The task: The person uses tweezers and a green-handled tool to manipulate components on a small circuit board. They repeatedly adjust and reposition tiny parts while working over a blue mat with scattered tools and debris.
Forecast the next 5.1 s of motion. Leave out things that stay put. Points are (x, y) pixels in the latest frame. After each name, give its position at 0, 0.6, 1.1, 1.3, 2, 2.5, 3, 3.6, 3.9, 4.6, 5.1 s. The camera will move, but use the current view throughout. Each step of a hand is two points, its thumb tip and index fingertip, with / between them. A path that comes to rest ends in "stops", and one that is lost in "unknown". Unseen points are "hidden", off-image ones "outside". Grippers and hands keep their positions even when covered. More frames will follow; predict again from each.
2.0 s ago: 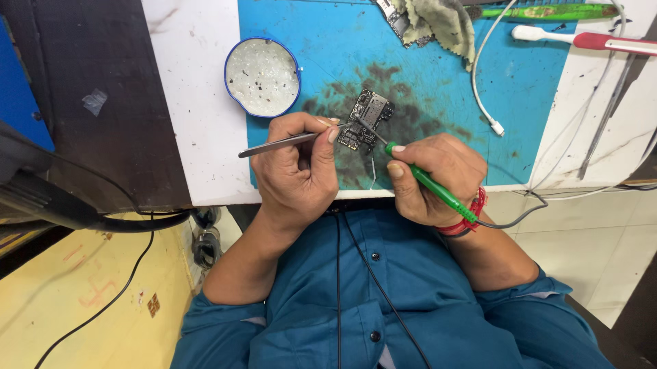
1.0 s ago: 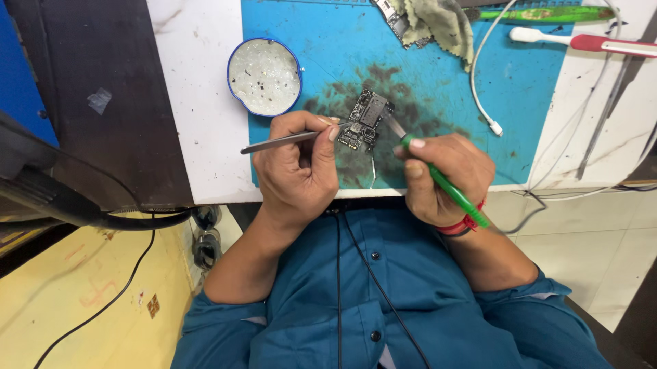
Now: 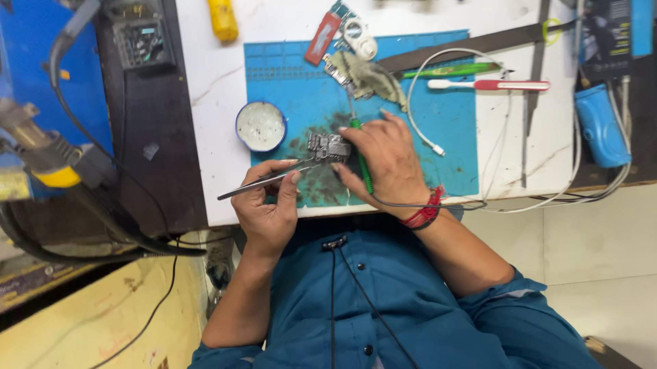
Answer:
metal tweezers: (269, 178) (273, 157) (280, 158) stops
green-handled soldering iron: (360, 146) (363, 152) (388, 160) stops
left hand: (296, 172)/(287, 164) (300, 150)/(296, 144) (304, 150)/(301, 145) stops
right hand: (338, 167)/(343, 130) (342, 164)/(348, 131) (371, 156)/(376, 149) stops

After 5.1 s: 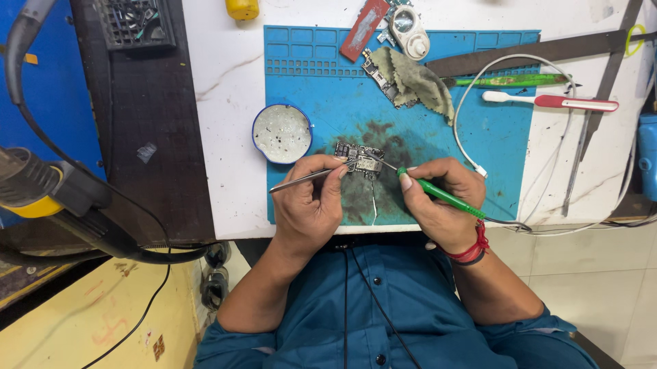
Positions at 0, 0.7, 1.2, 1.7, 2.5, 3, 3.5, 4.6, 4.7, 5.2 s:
green-handled soldering iron: (425, 186) (427, 186) (402, 170) (422, 191) (412, 203) (410, 204) (409, 205) (415, 201) (413, 203) (410, 205)
right hand: (406, 177)/(414, 174) (408, 177)/(415, 172) (377, 182)/(385, 149) (403, 179)/(409, 167) (394, 189)/(398, 181) (391, 191)/(397, 182) (392, 191)/(396, 183) (400, 189)/(402, 181) (398, 189)/(405, 184) (394, 191)/(401, 186)

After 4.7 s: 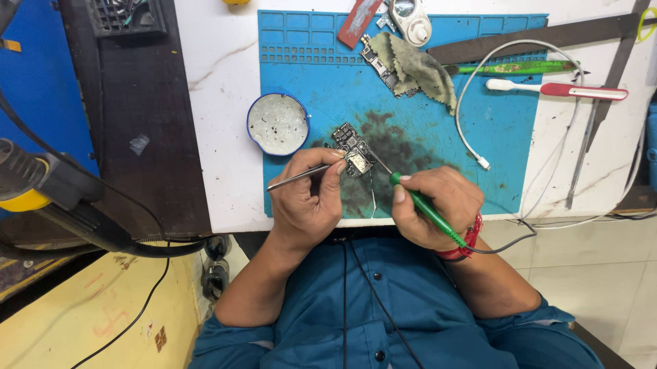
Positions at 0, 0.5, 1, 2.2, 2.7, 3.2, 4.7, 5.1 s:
metal tweezers: (310, 172) (310, 173) (310, 173) (310, 173) (311, 173) (310, 173) (299, 172) (282, 176)
green-handled soldering iron: (416, 197) (412, 199) (411, 198) (417, 197) (414, 198) (416, 197) (428, 182) (384, 159)
left hand: (340, 161)/(334, 156) (341, 162)/(336, 156) (341, 162)/(336, 156) (342, 161)/(336, 156) (342, 161)/(336, 156) (341, 162)/(336, 156) (334, 163)/(326, 156) (306, 167)/(294, 159)
right hand: (400, 183)/(407, 177) (396, 184)/(403, 180) (396, 185)/(402, 181) (397, 185)/(407, 181) (396, 187)/(405, 182) (397, 187)/(407, 182) (407, 177)/(400, 157) (362, 181)/(361, 140)

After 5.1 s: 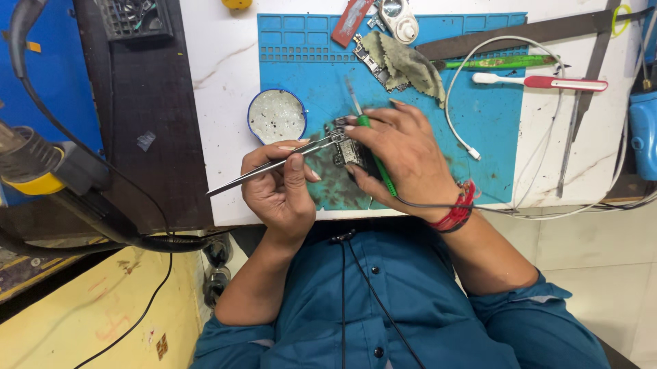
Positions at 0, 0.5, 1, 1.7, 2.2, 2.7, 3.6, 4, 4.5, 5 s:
metal tweezers: (275, 165) (296, 160) (300, 162) stops
green-handled soldering iron: (373, 147) (418, 138) (416, 175) (412, 176) stops
small black circuit board: (347, 144) (350, 129) (345, 129) stops
left hand: (298, 156)/(286, 149) (326, 152)/(317, 144) (328, 152)/(323, 147) stops
right hand: (353, 169)/(349, 128) (401, 153)/(418, 111) (395, 164)/(404, 161) (390, 166)/(399, 161) stops

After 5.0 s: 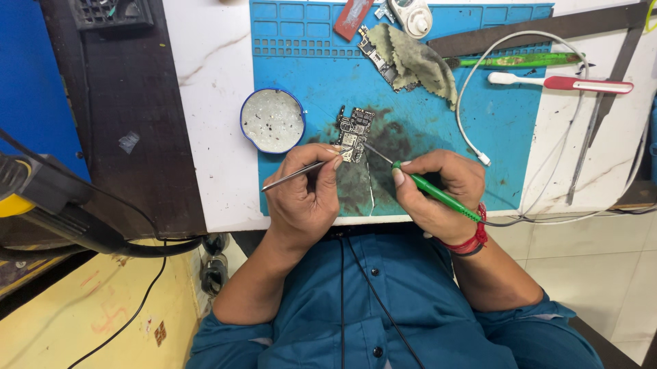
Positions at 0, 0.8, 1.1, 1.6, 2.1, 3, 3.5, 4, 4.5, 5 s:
metal tweezers: (307, 168) (306, 169) (306, 169) (287, 168) (285, 166) (315, 160) (295, 165) stops
green-handled soldering iron: (421, 182) (420, 183) (425, 183) (372, 151) (393, 143) (436, 179) (429, 187) (422, 189) stops
left hand: (336, 156)/(329, 152) (336, 155)/(328, 151) (335, 156)/(330, 153) (319, 156)/(309, 149) (319, 155)/(307, 149) (340, 157)/(333, 147) (327, 156)/(319, 151) stops
right hand: (400, 170)/(408, 168) (399, 171)/(407, 169) (405, 170)/(413, 168) (377, 167)/(355, 129) (368, 160)/(376, 120) (425, 172)/(434, 167) (410, 174)/(421, 171) (402, 177)/(413, 174) stops

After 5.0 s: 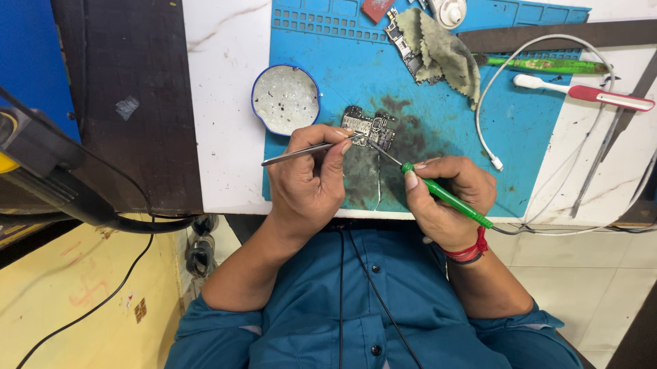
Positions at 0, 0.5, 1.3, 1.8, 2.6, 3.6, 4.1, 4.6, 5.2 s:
green-handled soldering iron: (430, 186) (431, 185) (431, 186) (430, 187) (410, 163) (434, 186) stops
right hand: (411, 173)/(422, 170) (412, 172)/(423, 168) (411, 174)/(421, 171) (410, 175)/(419, 173) (392, 174)/(403, 136) (414, 172)/(426, 172) stops

